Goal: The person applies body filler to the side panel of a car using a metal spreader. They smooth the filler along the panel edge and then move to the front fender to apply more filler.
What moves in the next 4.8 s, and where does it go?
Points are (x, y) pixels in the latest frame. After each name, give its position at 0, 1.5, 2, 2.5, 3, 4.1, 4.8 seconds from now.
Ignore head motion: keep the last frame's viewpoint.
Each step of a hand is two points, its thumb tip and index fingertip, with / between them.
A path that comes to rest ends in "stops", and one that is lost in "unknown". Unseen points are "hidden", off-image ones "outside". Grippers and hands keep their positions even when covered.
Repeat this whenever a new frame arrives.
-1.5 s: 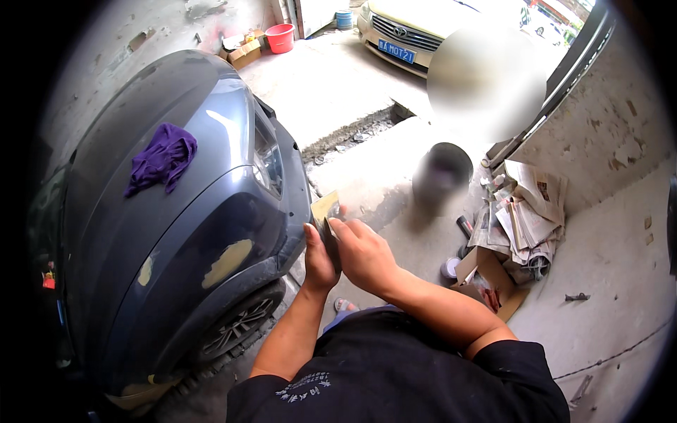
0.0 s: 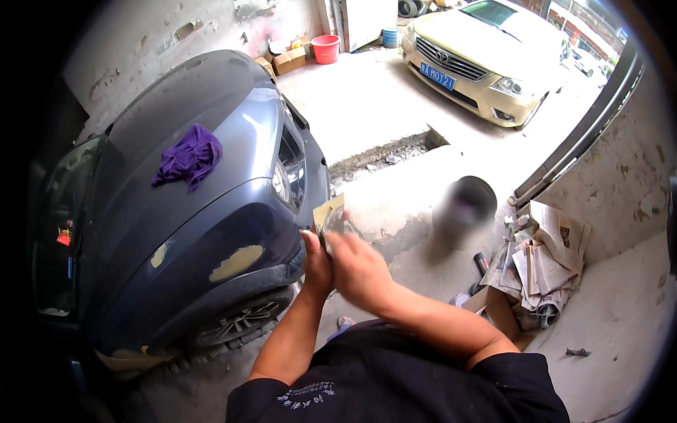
shiny metal spreader: (330, 219) (335, 211) (332, 213) (332, 213) (333, 211) (339, 202) (331, 206)
dark rectangular spreader: (326, 245) (321, 238) (319, 237) (320, 235) (319, 230) (322, 222) (322, 230)
left hand: (298, 230)/(336, 208) (295, 219)/(339, 202) stops
right hand: (341, 249)/(334, 226) (336, 240)/(329, 218) (333, 239)/(327, 215) (333, 243)/(326, 219) (330, 239)/(322, 212) (328, 224)/(320, 202) (332, 229)/(325, 209)

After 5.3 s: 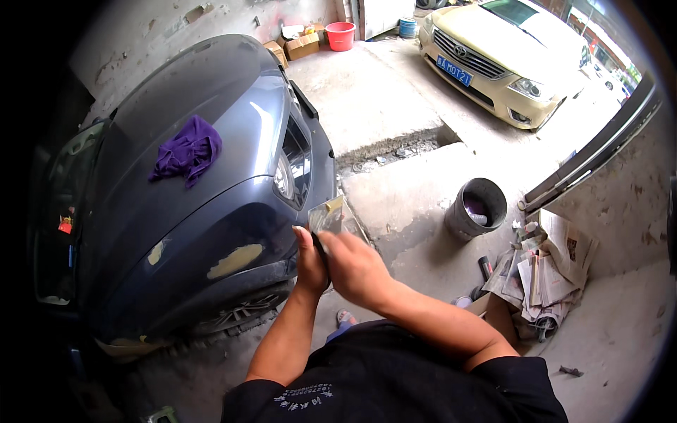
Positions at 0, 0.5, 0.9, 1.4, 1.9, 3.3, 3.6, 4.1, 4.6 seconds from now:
shiny metal spreader: (330, 219) (326, 214) (319, 211) (317, 213) (317, 211) (321, 229) (322, 228) (320, 226) (318, 219)
dark rectangular spreader: (319, 249) (318, 243) (314, 238) (308, 241) (304, 238) (357, 248) (361, 237) (358, 235) (353, 233)
left hand: (291, 227)/(335, 209) (288, 226)/(329, 210) (283, 221)/(325, 204) (283, 227)/(324, 208) (281, 229)/(324, 208) (332, 236)/(332, 219) (331, 235)/(330, 218) (330, 233)/(323, 210) (330, 229)/(322, 203)
right hand: (336, 241)/(328, 219) (330, 242)/(324, 222) (329, 248)/(320, 225) (323, 249)/(315, 227) (321, 240)/(313, 220) (358, 231)/(365, 213) (356, 230)/(362, 212) (354, 227)/(360, 212) (354, 222)/(360, 205)

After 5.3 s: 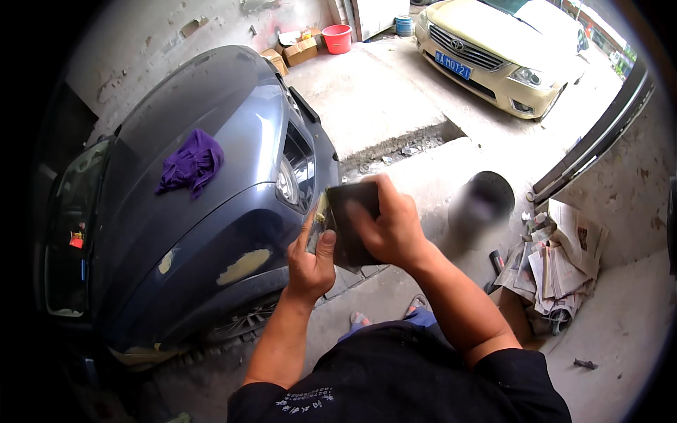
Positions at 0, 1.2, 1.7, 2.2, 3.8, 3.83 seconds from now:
shiny metal spreader: (320, 224) (318, 211) (319, 216) (328, 222) (356, 274) (353, 274)
dark rectangular spreader: (354, 224) (339, 241) (345, 234) (360, 231) (371, 216) (369, 217)
left hand: (329, 231)/(317, 202) (326, 230)/(320, 205) (325, 226)/(323, 201) (335, 229)/(327, 203) (342, 242)/(340, 216) (342, 244)/(341, 219)
right hand: (352, 210)/(357, 194) (343, 218)/(347, 205) (344, 213)/(349, 198) (357, 210)/(367, 197) (369, 197)/(379, 188) (367, 196)/(378, 186)

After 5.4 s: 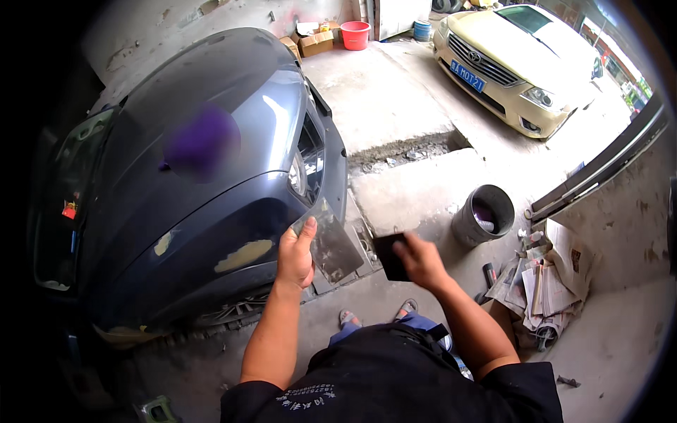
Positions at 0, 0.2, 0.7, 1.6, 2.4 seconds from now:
shiny metal spreader: (332, 244) (346, 236) (345, 261) (363, 265) (441, 264)
dark rectangular spreader: (394, 257) (365, 258) (411, 233) (417, 299) (472, 289)
left hand: (312, 220)/(321, 212) (334, 228)/(346, 226) (341, 240)/(347, 243) (385, 241)/(387, 249) (457, 257)/(449, 261)
right hand: (393, 247)/(391, 241) (366, 258)/(376, 246) (413, 219)/(421, 207) (414, 288)/(415, 271) (481, 280)/(479, 282)

